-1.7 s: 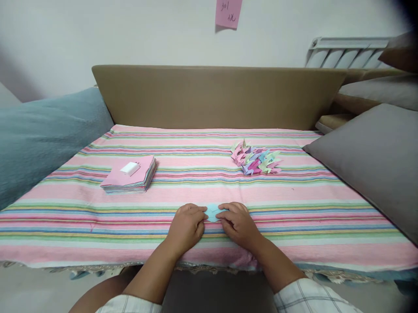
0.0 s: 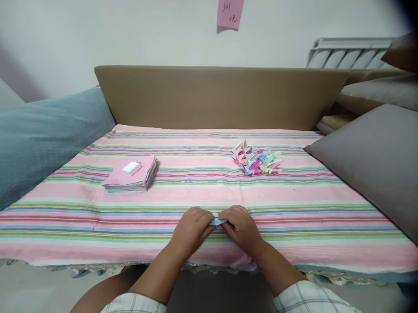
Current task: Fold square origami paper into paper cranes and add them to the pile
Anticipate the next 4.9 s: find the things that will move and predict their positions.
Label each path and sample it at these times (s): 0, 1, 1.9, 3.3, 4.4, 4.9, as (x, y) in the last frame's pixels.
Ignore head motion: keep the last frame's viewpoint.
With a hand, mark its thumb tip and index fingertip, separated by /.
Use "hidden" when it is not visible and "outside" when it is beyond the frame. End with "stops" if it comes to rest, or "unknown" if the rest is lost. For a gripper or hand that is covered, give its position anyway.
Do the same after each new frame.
light blue origami paper: (216, 219) (215, 209) stops
left hand: (215, 228)/(216, 221) (201, 212)/(201, 200) (215, 225)/(219, 211) (215, 224)/(220, 215) (217, 219)/(215, 214) (215, 218)/(214, 214)
right hand: (224, 221)/(218, 221) (222, 208)/(223, 211) (219, 202)/(222, 207) (224, 212)/(219, 211) (224, 216)/(224, 214) (224, 215)/(223, 214)

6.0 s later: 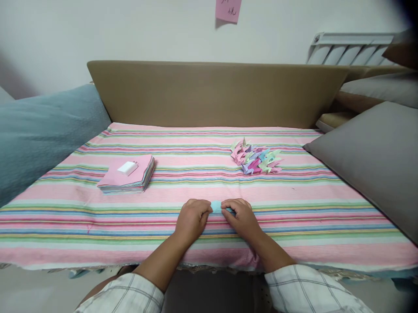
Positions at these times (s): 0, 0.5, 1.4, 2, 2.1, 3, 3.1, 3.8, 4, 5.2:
light blue origami paper: (216, 207) (216, 207) (216, 207) (217, 207) (216, 207) (214, 205) (216, 205) (217, 206) (219, 213) (218, 215)
left hand: (207, 211)/(213, 213) (206, 213)/(216, 213) (208, 213)/(217, 212) (208, 214)/(217, 212) (208, 216)/(216, 212) (215, 225)/(222, 216) (212, 225)/(221, 215) (217, 227)/(220, 219) (212, 226)/(219, 222) (216, 224)/(216, 222)
right hand: (223, 210)/(221, 209) (227, 209)/(221, 208) (226, 218)/(219, 215) (228, 215)/(224, 218) (229, 215)/(224, 218) (226, 219)/(219, 216) (226, 219)/(218, 215) (231, 213)/(223, 212) (228, 215)/(219, 212) (225, 221)/(224, 221)

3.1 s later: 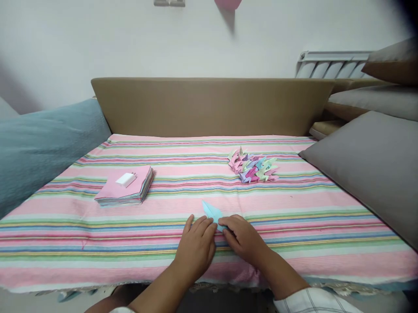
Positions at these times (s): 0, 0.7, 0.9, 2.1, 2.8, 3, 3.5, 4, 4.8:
light blue origami paper: (215, 216) (216, 217) (218, 225) (218, 227) (218, 223) stops
left hand: (211, 237)/(220, 227) (217, 239)/(219, 231) (212, 239)/(219, 234) (216, 237)/(215, 234) (215, 231)/(214, 234) (213, 229)/(214, 232) (211, 227)/(220, 229) stops
right hand: (226, 231)/(217, 226) (230, 224)/(222, 224) (227, 227)/(219, 223) (224, 233)/(223, 233) (224, 229)/(223, 231) (224, 227)/(221, 225) (224, 225)/(221, 224) (231, 223)/(221, 223) (227, 226)/(221, 224)

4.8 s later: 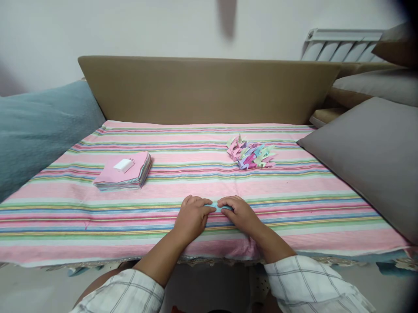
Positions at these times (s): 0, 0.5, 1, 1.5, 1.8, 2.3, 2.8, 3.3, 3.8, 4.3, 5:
left hand: (209, 212)/(218, 210) (213, 215)/(216, 213) (214, 210)/(213, 212) (213, 211)/(214, 210) (214, 212)/(215, 214) (212, 209)/(212, 208) (213, 210)/(214, 202) (212, 209)/(211, 210) (210, 210)/(211, 211) (209, 209)/(212, 211) (206, 213)/(214, 213)
right hand: (223, 209)/(217, 207) (224, 209)/(216, 208) (223, 212)/(217, 211) (219, 213)/(218, 210) (218, 206)/(217, 208) (217, 207)/(215, 204) (218, 207)/(215, 203) (218, 209)/(217, 208) (227, 209)/(224, 209) (234, 209)/(230, 211) (242, 204)/(233, 205)

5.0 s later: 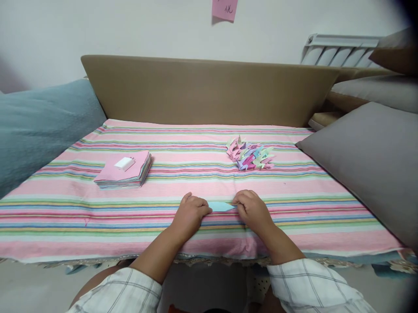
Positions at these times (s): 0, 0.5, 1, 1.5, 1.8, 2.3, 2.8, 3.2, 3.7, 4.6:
light blue origami paper: (219, 206) (212, 206) stops
left hand: (205, 212)/(213, 213) (204, 211)/(208, 213) (203, 215)/(210, 212) (213, 214)/(213, 213) (212, 210)/(213, 210) (208, 209)/(213, 206) (207, 209)/(206, 188) (208, 212)/(209, 199) (209, 213)/(215, 213) (207, 213)/(215, 212)
right hand: (241, 204)/(232, 205) (225, 214)/(215, 214) (224, 214)/(214, 214) (219, 213)/(215, 212) (219, 211)/(215, 211) (218, 210)/(215, 209) (219, 205)/(214, 202) (218, 206)/(213, 204) stops

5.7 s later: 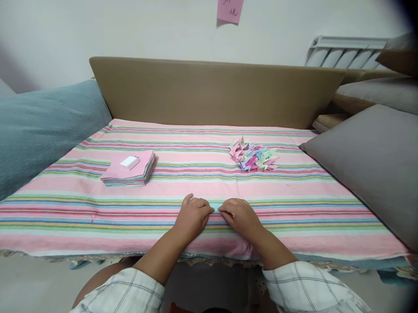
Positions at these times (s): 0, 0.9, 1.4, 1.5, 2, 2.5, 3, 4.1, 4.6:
light blue origami paper: (216, 207) (219, 207) (212, 207) (210, 207) (211, 207) (217, 207) (224, 211) (215, 212) (215, 211)
left hand: (208, 212)/(215, 213) (206, 215)/(213, 214) (204, 216)/(211, 213) (201, 215)/(208, 213) (205, 208)/(196, 211) (214, 211)/(217, 213) (213, 210)/(216, 212) (209, 211)/(214, 203) (209, 215)/(214, 201)
right hand: (221, 212)/(218, 212) (240, 210)/(237, 213) (208, 235)/(208, 207) (210, 235)/(210, 208) (220, 213)/(215, 210) (223, 212)/(215, 212) (223, 215)/(217, 208) (218, 205)/(216, 203) (219, 209)/(215, 202)

